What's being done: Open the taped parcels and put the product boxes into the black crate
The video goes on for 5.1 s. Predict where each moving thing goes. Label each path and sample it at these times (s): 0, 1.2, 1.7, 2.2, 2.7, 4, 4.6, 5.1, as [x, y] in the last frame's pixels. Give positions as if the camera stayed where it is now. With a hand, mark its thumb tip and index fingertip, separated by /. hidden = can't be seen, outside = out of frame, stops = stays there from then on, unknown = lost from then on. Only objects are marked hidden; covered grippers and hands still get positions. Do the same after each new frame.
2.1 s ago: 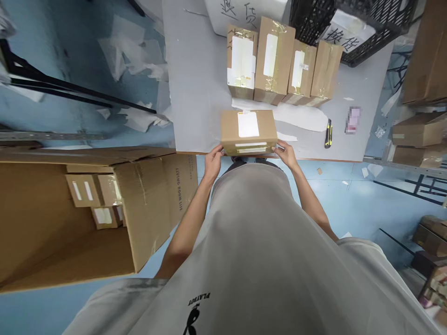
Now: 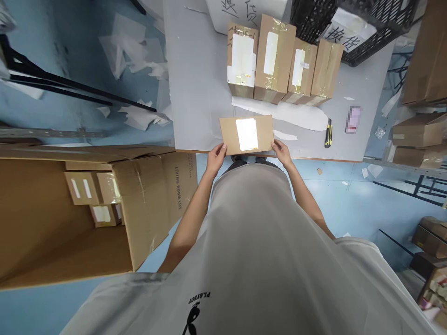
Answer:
small taped cardboard parcel: [247, 134] [267, 130] [248, 131] [263, 131] [268, 133] [272, 137] [251, 134] [218, 130]
left hand: [228, 142]/[227, 144] [256, 144]/[255, 133] [235, 143]/[231, 132] [241, 136]/[238, 132] [249, 139]/[247, 136] [285, 170]/[287, 154] [229, 144]/[229, 137] unknown
right hand: [270, 140]/[269, 139] [277, 137]/[281, 127] [259, 140]/[260, 130] [284, 140]/[286, 131] [287, 139]/[290, 130] [287, 141]/[282, 141] [268, 142]/[268, 141] [207, 154]/[208, 150]

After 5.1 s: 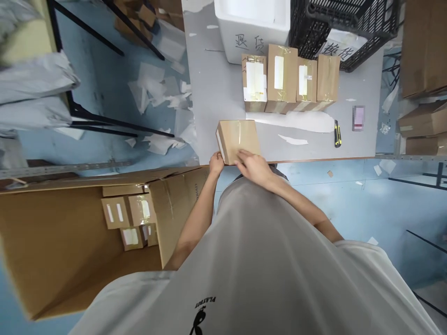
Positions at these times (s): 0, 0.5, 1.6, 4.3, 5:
small taped cardboard parcel: [238, 140] [243, 141] [254, 147] [258, 143] [255, 148]
yellow and black utility knife: [337, 134] [337, 134] hidden [290, 143] [281, 142]
row of four taped cardboard parcels: [291, 81] [291, 81] [285, 84] [256, 68] [256, 68]
right hand: [234, 162]/[233, 158] [244, 155]/[245, 152] [326, 93]/[332, 95] [282, 146]/[287, 146] [277, 135]/[283, 140]

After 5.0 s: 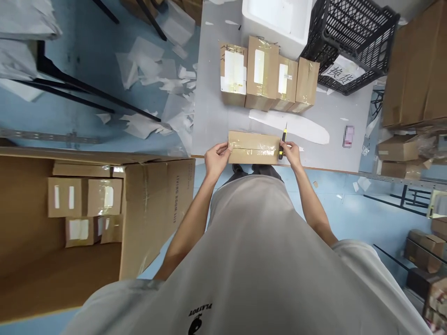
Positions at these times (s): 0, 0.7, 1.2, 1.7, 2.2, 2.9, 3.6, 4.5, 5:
small taped cardboard parcel: [254, 148] [257, 144] [256, 143] [257, 137] [256, 131] [258, 132] [257, 131] [258, 133] [254, 133]
yellow and black utility knife: [282, 145] [285, 127] [284, 126] [287, 120] [278, 113] [245, 134] [245, 131] [279, 132] [285, 131]
left hand: [232, 148]/[230, 144] [241, 151]/[235, 137] [241, 150]/[238, 135] [243, 142]/[238, 128] [241, 138]/[238, 125] [240, 137]/[239, 125] [240, 137]/[238, 124] [241, 138]/[240, 123] [241, 136]/[236, 123]
right hand: [279, 139]/[283, 145] [277, 130]/[286, 128] [274, 127]/[283, 135] [279, 118]/[286, 129] [264, 118]/[269, 118] [247, 136]/[247, 133] [248, 132]/[248, 132] [281, 133]/[281, 133] [287, 134]/[286, 133]

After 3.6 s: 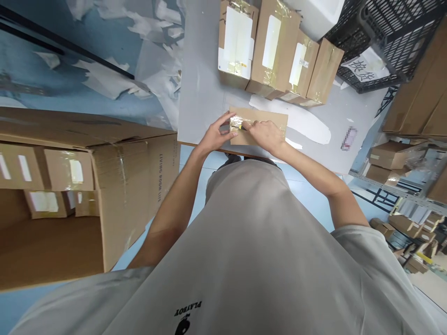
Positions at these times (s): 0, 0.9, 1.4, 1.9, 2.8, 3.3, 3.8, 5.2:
small taped cardboard parcel: [258, 127] [259, 130] [257, 126] [254, 128] [239, 122] [260, 121] [273, 130] [276, 131]
yellow and black utility knife: [244, 127] [281, 132] [288, 131] [285, 134] [287, 134] [293, 130] [295, 138] [261, 141]
left hand: [239, 135]/[236, 114] [239, 136]/[239, 114] [240, 133]/[234, 112] [244, 125]/[231, 109] [224, 121]/[206, 104] [238, 121]/[232, 111] unknown
right hand: [248, 129]/[247, 127] [285, 135]/[283, 133] [290, 136]/[289, 132] [289, 137]/[285, 134] [285, 135]/[280, 136] [290, 128]/[280, 127] [292, 138]/[289, 132] [261, 147]/[264, 133]

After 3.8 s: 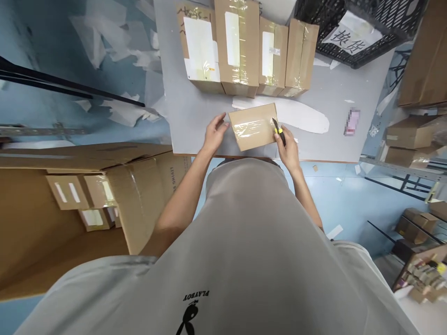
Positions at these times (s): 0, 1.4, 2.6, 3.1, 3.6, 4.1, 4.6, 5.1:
yellow and black utility knife: [279, 131] [242, 140] [239, 145] [251, 138] [240, 135] [236, 135] [240, 144] [285, 134]
right hand: [273, 131]/[273, 126] [242, 147]/[246, 131] [237, 160]/[241, 147] [254, 147]/[254, 134] [244, 139]/[240, 127] [239, 146]/[240, 130] [248, 155]/[246, 139] [280, 135]/[282, 133]

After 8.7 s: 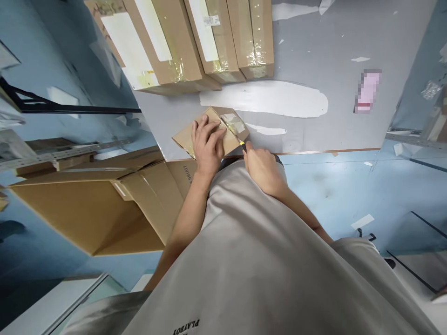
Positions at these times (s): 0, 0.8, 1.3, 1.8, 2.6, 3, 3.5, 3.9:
small taped cardboard parcel: [211, 133] [209, 133] [209, 135] [209, 132] [212, 131] [191, 139] [198, 137] [228, 130]
yellow and black utility knife: [242, 143] [245, 144] [300, 116] [294, 128] [294, 128] [294, 128] [294, 128] [293, 118]
left hand: [223, 134]/[225, 130] [233, 138]/[226, 130] [207, 139]/[184, 123] [194, 131]/[205, 126] [204, 133]/[197, 114] [168, 144]/[154, 123] [179, 143]/[168, 129] [207, 136]/[200, 124]
right hand: [245, 152]/[246, 148] [246, 150]/[242, 140] [298, 124]/[304, 114] [226, 134]/[232, 120] [234, 133]/[240, 121] [233, 120]/[243, 119] [227, 132]/[230, 129] [280, 121]/[286, 117]

